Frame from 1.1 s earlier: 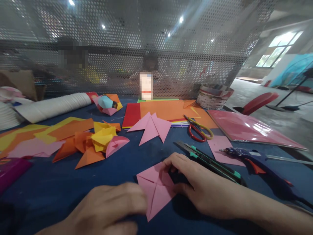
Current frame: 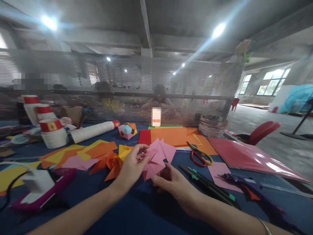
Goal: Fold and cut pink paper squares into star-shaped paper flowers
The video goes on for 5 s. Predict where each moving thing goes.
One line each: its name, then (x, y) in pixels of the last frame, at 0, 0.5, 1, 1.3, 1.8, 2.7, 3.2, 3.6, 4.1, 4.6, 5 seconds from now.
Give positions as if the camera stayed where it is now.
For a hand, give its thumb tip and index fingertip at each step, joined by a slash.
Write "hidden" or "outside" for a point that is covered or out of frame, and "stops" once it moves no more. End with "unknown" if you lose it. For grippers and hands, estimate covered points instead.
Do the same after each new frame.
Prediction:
pink folded paper petal: (154, 162) (162, 170) (157, 182) (156, 181) (154, 191) (159, 174) (161, 168) (162, 169) (163, 175) (162, 180) (163, 185)
left hand: (151, 153)/(149, 149) (153, 168)/(153, 154) (153, 168)/(161, 168) (154, 165)/(156, 171) (160, 174)/(162, 174) (152, 157)/(152, 153) (157, 171)/(154, 158) (154, 170)/(153, 163) (154, 174)/(157, 165) (155, 172)/(156, 159) (156, 179)/(165, 169)
right hand: (152, 173)/(155, 165) (161, 166)/(162, 179) (159, 183)/(159, 188) (162, 185)/(164, 190) (162, 191)/(168, 195) (166, 176)/(171, 183) (166, 171)/(169, 178) (166, 173)/(166, 178) (168, 178)/(161, 177) (169, 185)/(167, 192) (166, 187)/(167, 196)

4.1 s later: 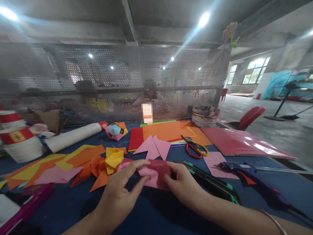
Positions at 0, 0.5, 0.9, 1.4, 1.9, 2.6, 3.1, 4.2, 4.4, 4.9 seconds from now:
pink folded paper petal: (156, 174) (156, 180) (157, 186) (152, 177) (151, 177) (153, 174) (151, 173) (153, 169) (149, 185) (142, 181)
left hand: (147, 175)/(148, 165) (147, 173)/(147, 158) (149, 181)/(158, 168) (147, 174)/(143, 177) (155, 179)/(150, 188) (158, 185)/(149, 205) (158, 178)/(148, 209) (159, 184)/(151, 199) (155, 178)/(152, 182) (149, 171)/(150, 172)
right hand: (162, 178)/(155, 177) (164, 184)/(163, 193) (162, 187)/(163, 197) (151, 200)/(149, 176) (159, 176)/(159, 180) (163, 175)/(163, 178) (157, 174)/(157, 184) (159, 172)/(164, 181) (157, 182)/(163, 190) (159, 188)/(150, 183)

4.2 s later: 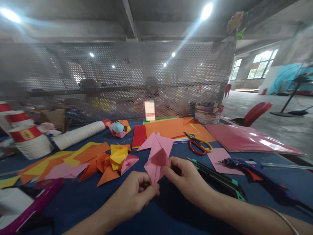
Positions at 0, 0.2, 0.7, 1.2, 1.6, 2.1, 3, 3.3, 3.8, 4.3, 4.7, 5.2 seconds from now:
pink folded paper petal: (157, 165) (153, 180) (147, 176) (151, 178) (153, 178) (154, 177) (154, 180) (155, 172) (156, 171) (157, 172) (154, 175) (154, 174)
left hand: (163, 179)/(156, 194) (159, 173)/(157, 177) (154, 167)/(154, 167) (160, 180)/(157, 181) (159, 177)/(161, 182) (160, 180)/(159, 188) (157, 175)/(159, 186) (159, 174)/(155, 187) (158, 171)/(155, 183) (158, 174)/(156, 185) (157, 177)/(158, 182) (156, 173)/(150, 186)
right hand: (163, 167)/(168, 176) (161, 178)/(167, 185) (163, 183)/(154, 178) (162, 178)/(161, 182) (164, 177)/(161, 164) (162, 181)/(157, 173) (159, 179)/(158, 181) (162, 173)/(159, 169) (165, 169)/(161, 161) (165, 171)/(161, 162) (160, 178)/(157, 169) (159, 176)/(157, 169)

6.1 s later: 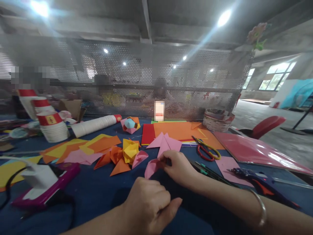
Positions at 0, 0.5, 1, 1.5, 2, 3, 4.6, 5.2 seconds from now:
pink folded paper petal: (153, 167) (137, 158) (136, 162) stops
pink folded paper triangle: (174, 144) (174, 144) (174, 144) (175, 147) (176, 146) (170, 190) (175, 191) (174, 197)
left hand: (176, 198)/(163, 213) (173, 192)/(161, 206) (172, 189)/(158, 205) (174, 190)/(174, 193) (168, 171)/(163, 157) (165, 170)/(163, 156) (159, 191)/(173, 191) (167, 206)/(158, 223)
right hand: (160, 164)/(159, 164) (143, 157)/(144, 151) (157, 146)/(158, 140) (177, 140)/(179, 137) (182, 138)/(182, 139) (185, 185)/(175, 189) unknown

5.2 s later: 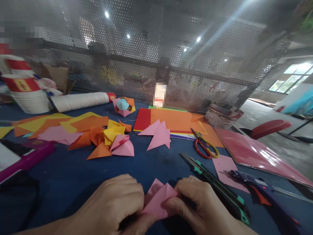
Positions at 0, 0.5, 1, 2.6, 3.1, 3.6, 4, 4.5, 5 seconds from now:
pink folded paper triangle: (159, 200) (157, 203) (157, 201) (165, 204) (165, 204) (163, 201) (162, 198) (161, 200) (158, 209)
left hand: (149, 210)/(135, 227) (140, 196)/(137, 207) (140, 196)/(135, 211) unknown
right hand: (166, 197)/(182, 211) (169, 190)/(172, 200) (168, 188)/(171, 196) (179, 203)/(168, 180) (175, 209)/(172, 178) (187, 218)/(165, 219) (177, 225)/(160, 220) outside/(159, 223) outside/(160, 228)

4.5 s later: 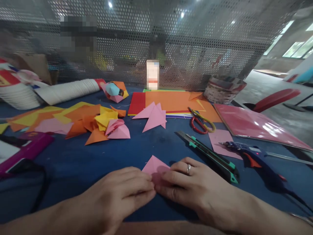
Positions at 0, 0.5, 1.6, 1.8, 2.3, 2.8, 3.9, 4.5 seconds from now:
pink folded paper triangle: (156, 170) (153, 177) (155, 176) (156, 177) (159, 178) (154, 180) (157, 180) (159, 182)
left hand: (142, 196)/(160, 196) (121, 200)/(146, 203) (117, 208)/(153, 203) (114, 209)/(153, 202) (118, 203)/(148, 201) (92, 216)/(128, 210) (120, 207)/(154, 210) (120, 206)/(154, 211)
right hand: (176, 204)/(155, 188) (180, 199)/(155, 191) (181, 201)/(157, 191) (191, 197)/(165, 187) (207, 202)/(182, 184) (209, 195)/(184, 189) (172, 189)/(190, 196) (181, 179)/(195, 184)

